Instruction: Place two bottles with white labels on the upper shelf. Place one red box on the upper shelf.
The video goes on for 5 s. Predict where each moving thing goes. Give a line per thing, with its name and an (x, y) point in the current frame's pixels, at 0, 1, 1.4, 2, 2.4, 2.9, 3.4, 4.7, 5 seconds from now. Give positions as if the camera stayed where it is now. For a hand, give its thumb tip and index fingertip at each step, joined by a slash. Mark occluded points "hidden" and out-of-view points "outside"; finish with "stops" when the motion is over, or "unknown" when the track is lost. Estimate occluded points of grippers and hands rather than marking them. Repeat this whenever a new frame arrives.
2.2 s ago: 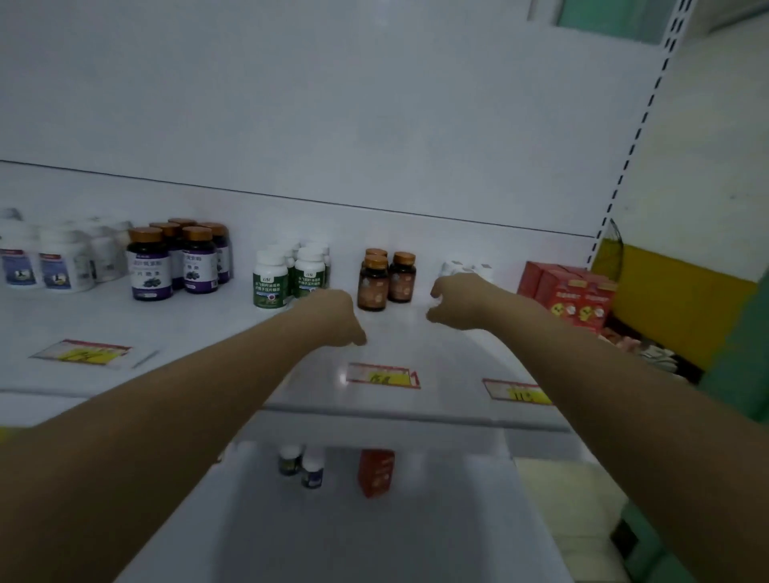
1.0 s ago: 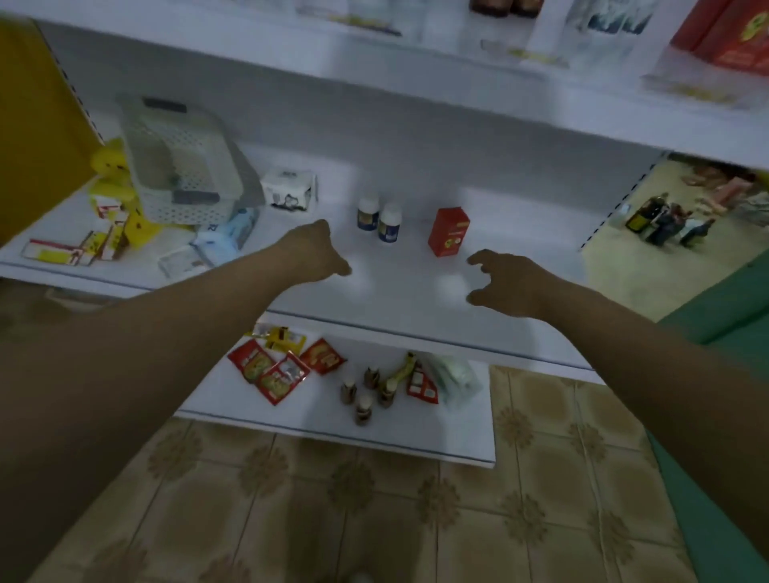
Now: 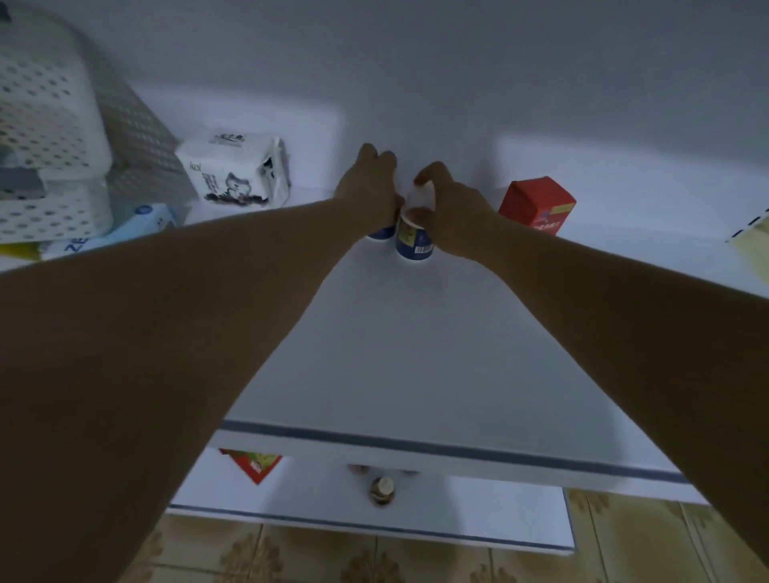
white bottle with blue and gold label: (416, 230) hidden hidden hidden hidden hidden outside outside hidden

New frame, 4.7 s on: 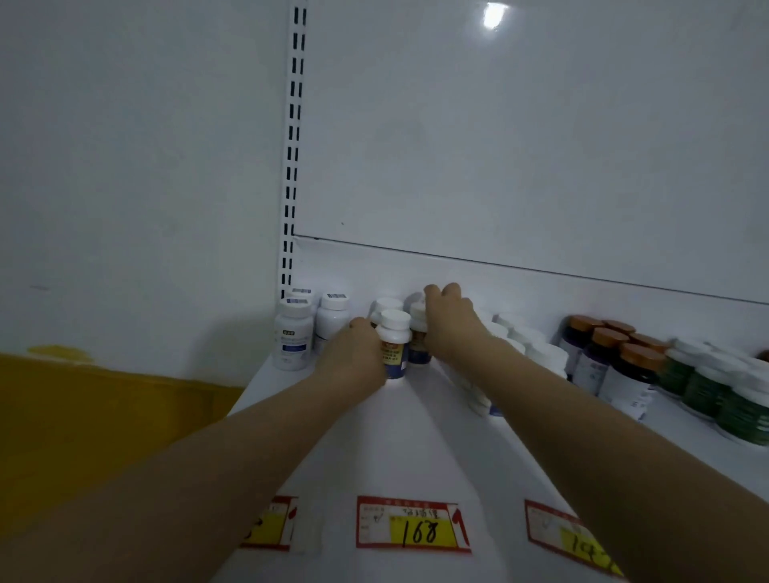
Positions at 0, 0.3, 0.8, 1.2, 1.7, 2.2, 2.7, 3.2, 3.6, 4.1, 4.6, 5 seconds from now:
red box with yellow cartoon figure: (686, 582) (686, 582) (686, 582) (686, 582) (686, 582) (686, 582) outside outside outside outside outside outside
left hand: (387, 368)/(367, 342) (380, 368)/(365, 358) outside/(715, 536) unknown
right hand: (428, 332)/(429, 294) (451, 341)/(448, 307) outside unknown

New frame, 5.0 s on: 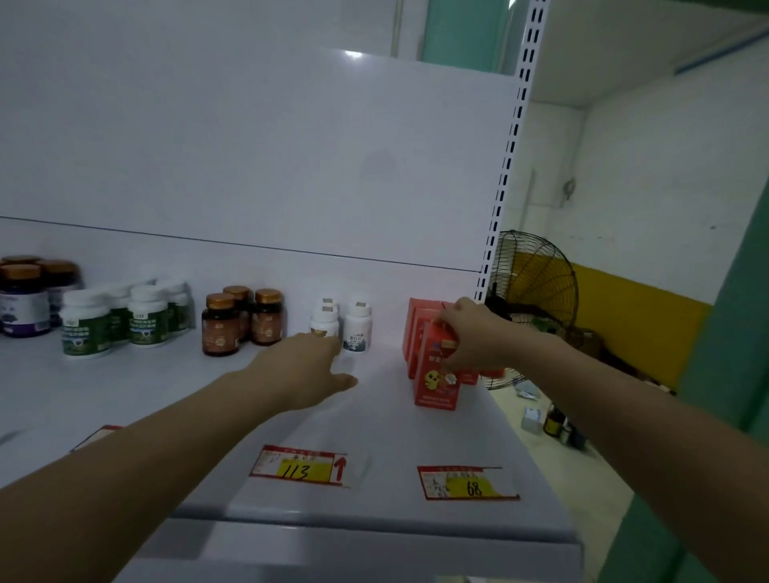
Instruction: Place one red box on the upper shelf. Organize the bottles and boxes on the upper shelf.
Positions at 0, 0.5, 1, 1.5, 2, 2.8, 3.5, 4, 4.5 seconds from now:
left hand: (361, 373)/(342, 343) (368, 388)/(350, 358) (376, 362)/(383, 344) (407, 346)/(405, 327) (408, 351)/(401, 332) (405, 397)/(401, 383) (343, 379)/(324, 367) (326, 357)/(300, 308) (330, 357)/(310, 330)
right hand: (434, 367)/(433, 320) (435, 369)/(429, 316) (482, 384)/(511, 315) (466, 377)/(457, 332) (453, 376)/(442, 334) (462, 389)/(461, 382) (383, 397)/(398, 391) (356, 348)/(358, 341) (355, 340)/(358, 345)

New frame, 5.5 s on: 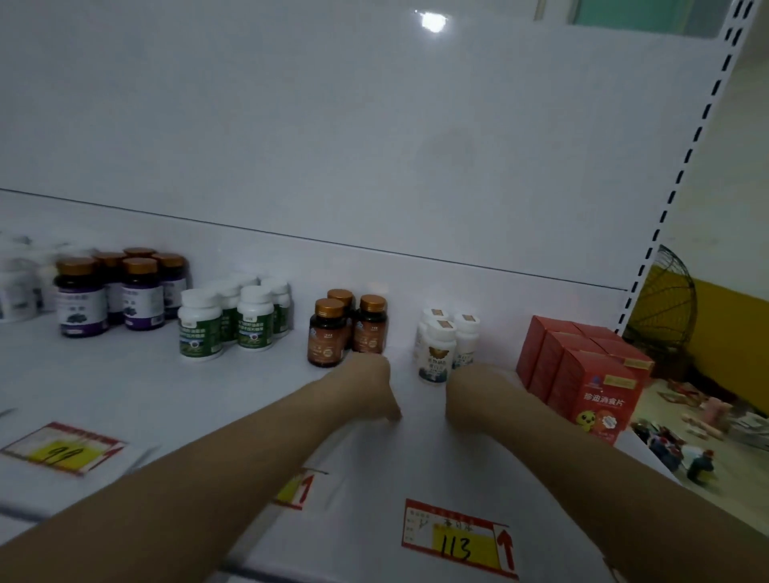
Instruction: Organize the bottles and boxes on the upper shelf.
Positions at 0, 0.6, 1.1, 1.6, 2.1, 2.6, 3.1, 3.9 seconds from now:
left hand: (402, 405)/(382, 386) (331, 365)/(320, 343) (325, 362)/(317, 346) (249, 373)/(241, 366) (186, 367)/(184, 315) (192, 372)/(225, 324) (191, 375)/(224, 331) (10, 338)/(15, 311)
right hand: (450, 396)/(454, 384) (368, 355)/(380, 341) (369, 357)/(379, 352) (287, 371)/(297, 384) (229, 346)/(270, 325) (212, 348)/(260, 323) (221, 350)/(253, 337) (80, 287)/(124, 261)

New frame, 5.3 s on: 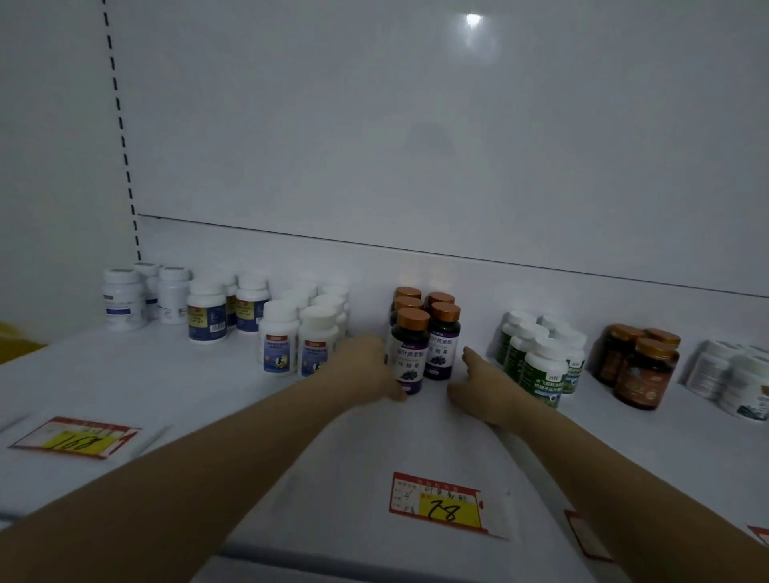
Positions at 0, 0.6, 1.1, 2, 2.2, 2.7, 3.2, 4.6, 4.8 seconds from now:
left hand: (407, 390)/(385, 356) (254, 388)/(240, 343) (268, 380)/(289, 349) (273, 384)/(290, 348) (244, 381)/(249, 341) (170, 343)/(169, 316) (198, 332)/(208, 328) (203, 333)/(186, 328) (201, 340)/(193, 332)
right hand: (448, 382)/(466, 343) (300, 370)/(321, 320) (295, 382)/(307, 352) (300, 382)/(324, 330) (288, 314)/(332, 250) (210, 339)/(215, 337) (219, 338)/(247, 316) (209, 332)/(232, 316) (206, 336)/(242, 315)

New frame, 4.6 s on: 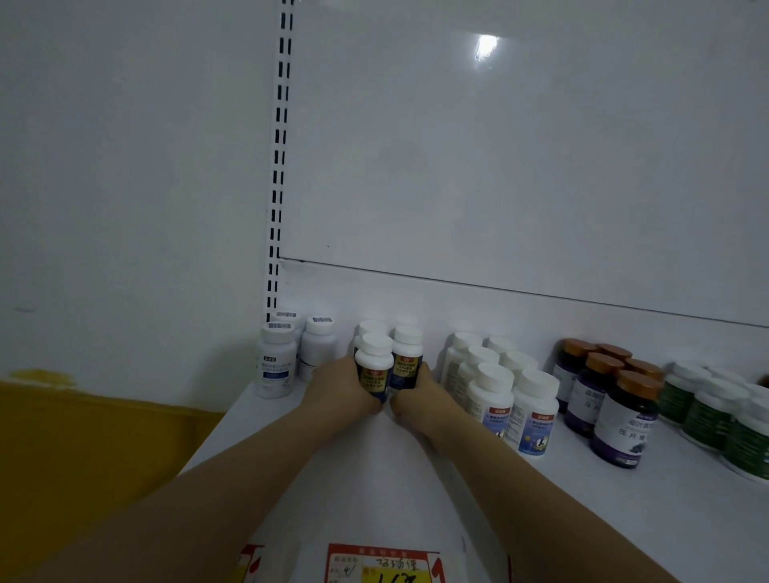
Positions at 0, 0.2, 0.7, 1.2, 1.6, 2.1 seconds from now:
left hand: (380, 396)/(374, 393) (385, 406)/(377, 397) (258, 396)/(232, 374) (296, 385)/(284, 341) (295, 386)/(286, 350) (292, 386)/(281, 361)
right hand: (391, 395)/(399, 373) (394, 402)/(412, 371) (312, 376)/(310, 361) (296, 375)/(315, 366) (302, 383)/(319, 364) (305, 383)/(321, 369)

